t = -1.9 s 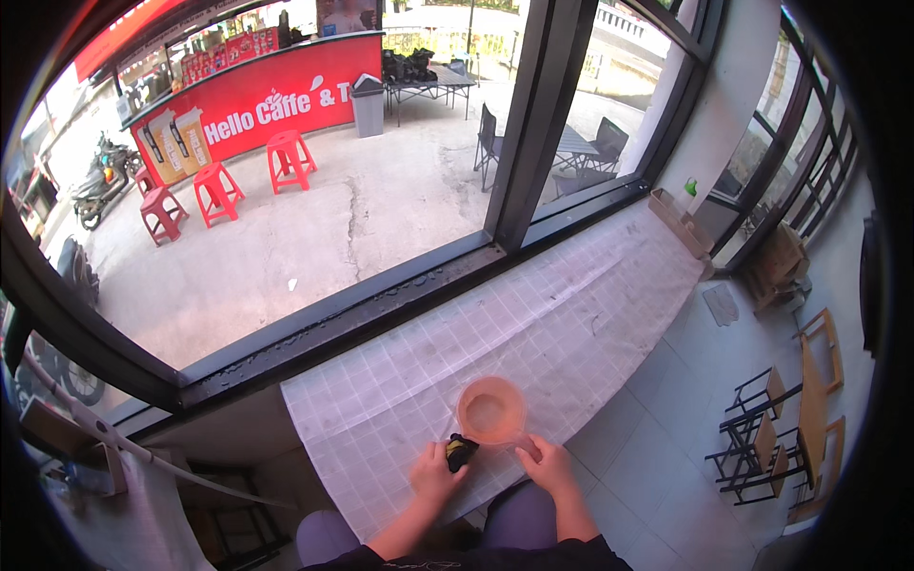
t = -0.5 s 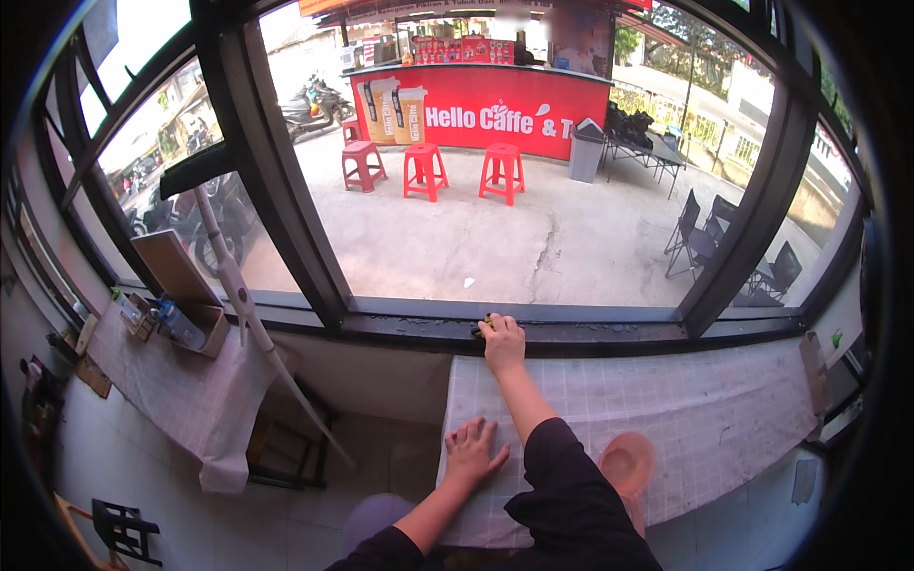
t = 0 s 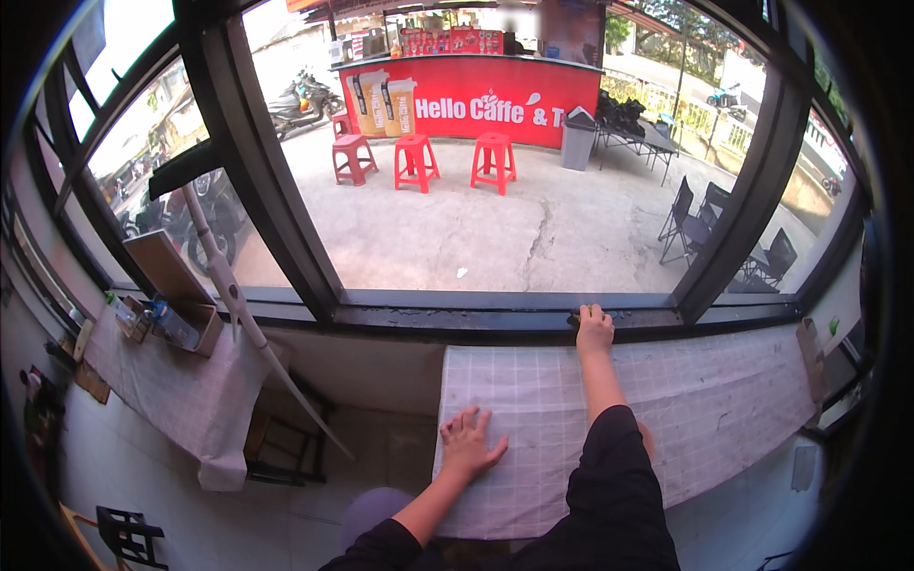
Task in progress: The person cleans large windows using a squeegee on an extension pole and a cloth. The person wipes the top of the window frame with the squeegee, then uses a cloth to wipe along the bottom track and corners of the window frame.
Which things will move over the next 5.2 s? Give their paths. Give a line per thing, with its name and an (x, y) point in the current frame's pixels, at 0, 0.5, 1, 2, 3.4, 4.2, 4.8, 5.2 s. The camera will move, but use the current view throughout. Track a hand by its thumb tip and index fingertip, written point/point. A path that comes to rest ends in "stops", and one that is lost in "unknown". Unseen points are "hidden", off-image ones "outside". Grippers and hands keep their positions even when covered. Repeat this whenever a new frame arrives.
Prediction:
dark green and black cloth: (578, 318) (472, 317) (551, 316) (511, 323) (655, 313) (654, 317) (590, 329) (487, 323)
left hand: (504, 440)/(488, 413) (495, 442)/(477, 414) (498, 438)/(484, 414) (496, 439)/(482, 415) (484, 440)/(473, 416) (488, 441)/(478, 416) (494, 439)/(483, 417) (498, 439)/(486, 417)
right hand: (582, 319)/(581, 310) (446, 332)/(451, 318) (552, 329)/(548, 318) (512, 327)/(510, 323) (661, 311)/(659, 312) (659, 316)/(658, 314) (593, 328)/(589, 326) (488, 334)/(484, 333)

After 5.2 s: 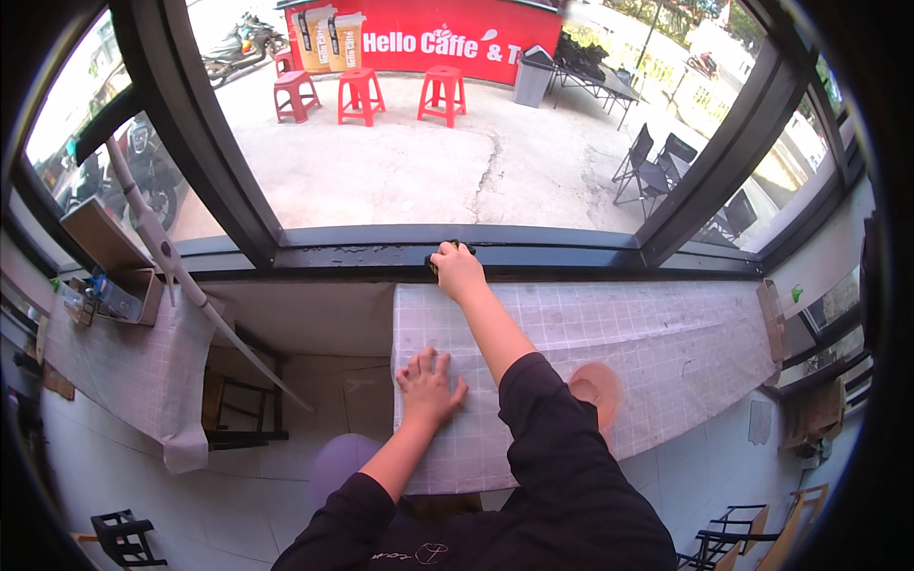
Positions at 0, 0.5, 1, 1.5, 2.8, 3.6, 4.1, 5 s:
dark green and black cloth: (440, 258) (392, 246) (370, 255) (421, 247) (297, 254) (370, 246) (306, 259) (313, 256)
right hand: (442, 270)/(437, 268) (375, 266)/(374, 255) (375, 265)/(370, 261) (412, 258)/(416, 252) (292, 269)/(294, 267) (362, 260)/(358, 251) (309, 271)/(304, 265) (304, 288)/(295, 279)

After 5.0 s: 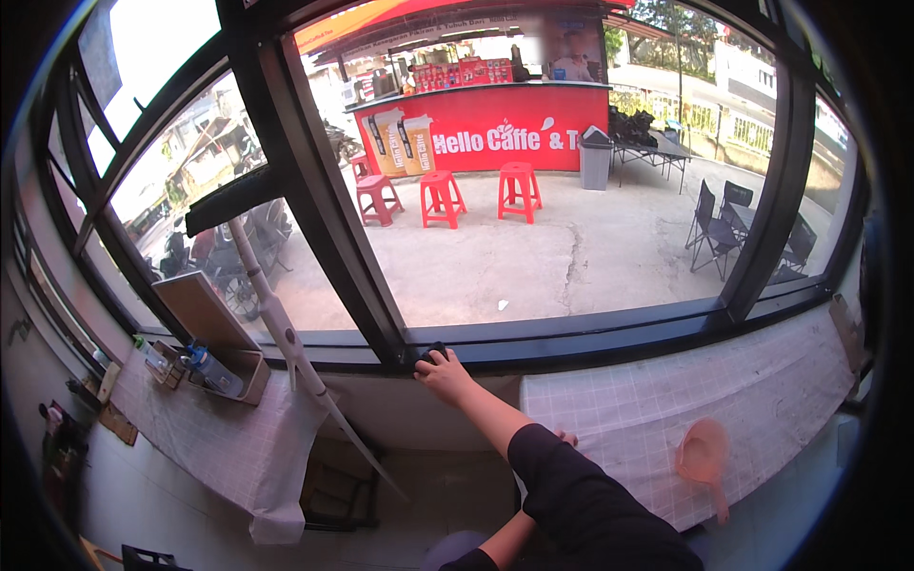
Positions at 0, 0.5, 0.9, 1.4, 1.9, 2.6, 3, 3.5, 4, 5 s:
dark green and black cloth: (436, 353) (461, 352) (558, 339) (650, 328) (712, 320) (678, 334) (594, 362) (512, 355) (637, 327) (660, 325)
left hand: (589, 459)/(576, 440) (573, 458)/(568, 443) stops
right hand: (427, 383)/(417, 374) (458, 380)/(454, 373) (555, 369)/(551, 366) (638, 351)/(637, 353) (699, 330)/(700, 326) (682, 336)/(684, 327) (571, 356)/(577, 350) (519, 356)/(515, 345) (644, 323)/(649, 318) (665, 324)/(672, 320)

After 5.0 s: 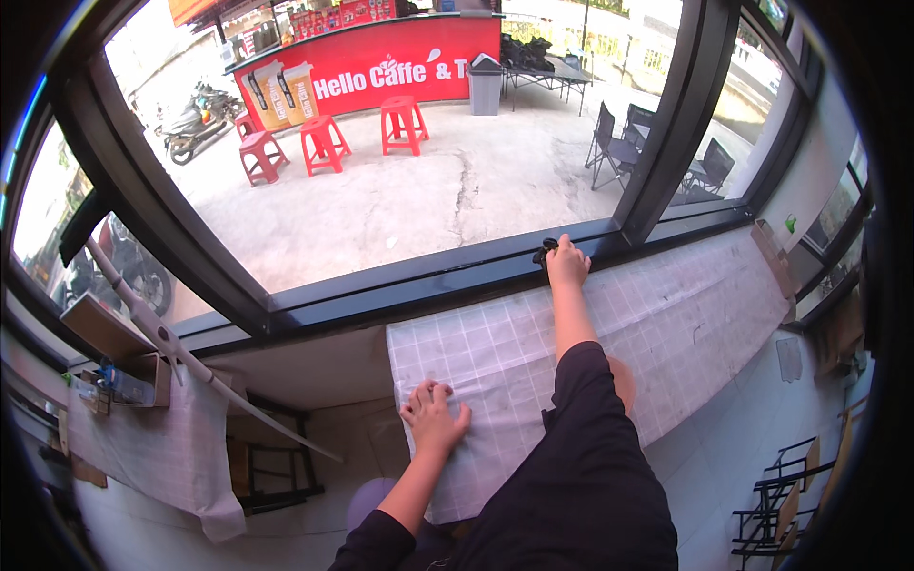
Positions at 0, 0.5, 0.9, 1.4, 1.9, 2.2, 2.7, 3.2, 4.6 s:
dark green and black cloth: (546, 253) (441, 281) (473, 345) (610, 381) (588, 383) (577, 383) (612, 371) (602, 364) (594, 365)
left hand: (464, 408)/(448, 395) (462, 404)/(445, 389) (456, 392)/(443, 380) (615, 397)/(605, 356) (576, 371)/(576, 352) (556, 387)/(555, 370) (585, 378)/(583, 352) (578, 348)/(604, 346) (583, 351)/(599, 358)
right hand: (550, 251)/(559, 246) (446, 284)/(451, 277) (475, 328)/(482, 316) (617, 373)/(625, 356) (597, 386)/(597, 363) (583, 389)/(581, 369) (623, 359)/(625, 344) (619, 357)/(616, 344) (594, 353)/(589, 363)

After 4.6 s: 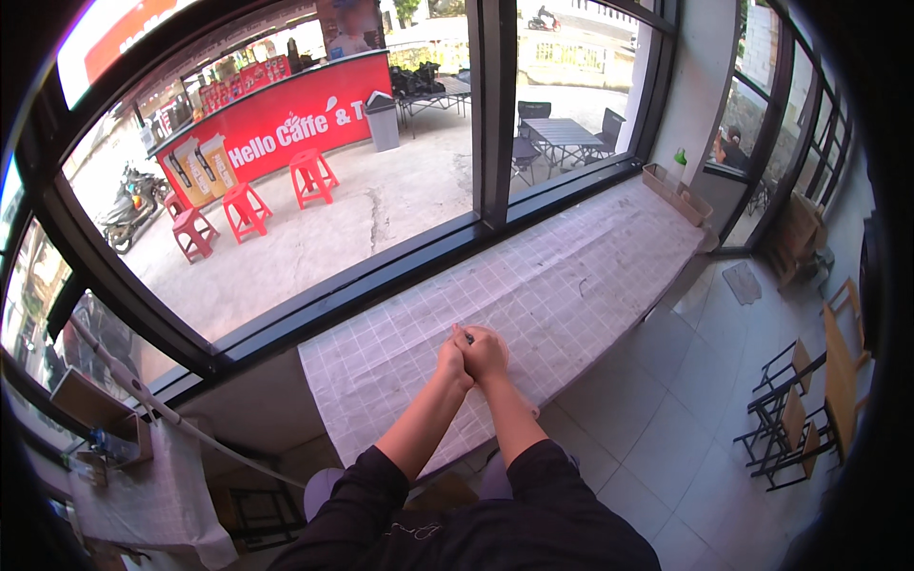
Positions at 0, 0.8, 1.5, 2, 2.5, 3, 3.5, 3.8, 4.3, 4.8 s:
dark green and black cloth: (468, 338) (463, 346) (504, 338) (519, 337) (519, 334) (512, 327) (495, 322) (504, 311) (479, 222) (490, 198)
pink plastic water dipper: hidden hidden (471, 358) (459, 353) (389, 343) (358, 341) stops
left hand: (456, 330)/(475, 333) (457, 343)/(468, 332) (452, 366)/(456, 359) (439, 361)/(444, 358) (375, 357)/(380, 354) (345, 357)/(353, 354) (347, 379)/(346, 375) (433, 391)/(429, 377) (452, 390)/(445, 363) (451, 392)/(445, 363)
right hand: (458, 327)/(463, 338) (469, 318)/(468, 331) (509, 303)/(502, 321) (527, 302)/(517, 320) (530, 299)/(521, 315) (517, 324)/(526, 308) (496, 323)/(506, 303) (504, 309)/(513, 296) (479, 232)/(480, 217) (480, 205)/(481, 205)

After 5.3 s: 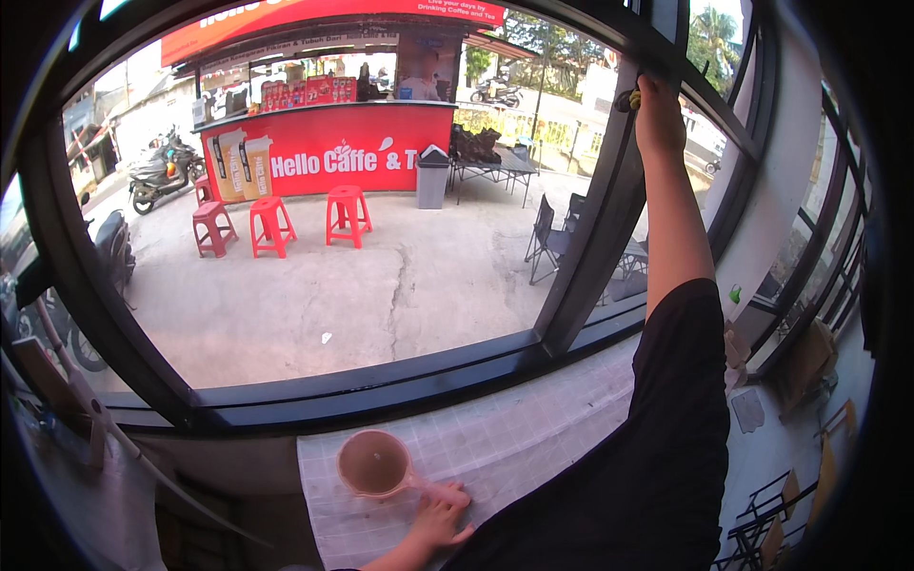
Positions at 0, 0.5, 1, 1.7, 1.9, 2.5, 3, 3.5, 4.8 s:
dark green and black cloth: (631, 100) (583, 250) (545, 326) (594, 230) (556, 296) (454, 390) (418, 472) (228, 474) (48, 150)
left hand: (471, 526)/(466, 496) (472, 525)/(464, 494) (469, 525)/(463, 497) (469, 522)/(462, 493) (469, 523)/(461, 494) (473, 513)/(463, 483) (441, 536)/(443, 526) (221, 466)/(225, 461) (44, 165)/(46, 149)
right hand: (641, 100)/(636, 84) (572, 261)/(573, 263) (541, 334)/(540, 332) (585, 247)/(581, 242) (551, 315)/(547, 309) (461, 392)/(462, 372) (437, 470)/(430, 450) (251, 478)/(247, 447) (289, 423)/(288, 398)

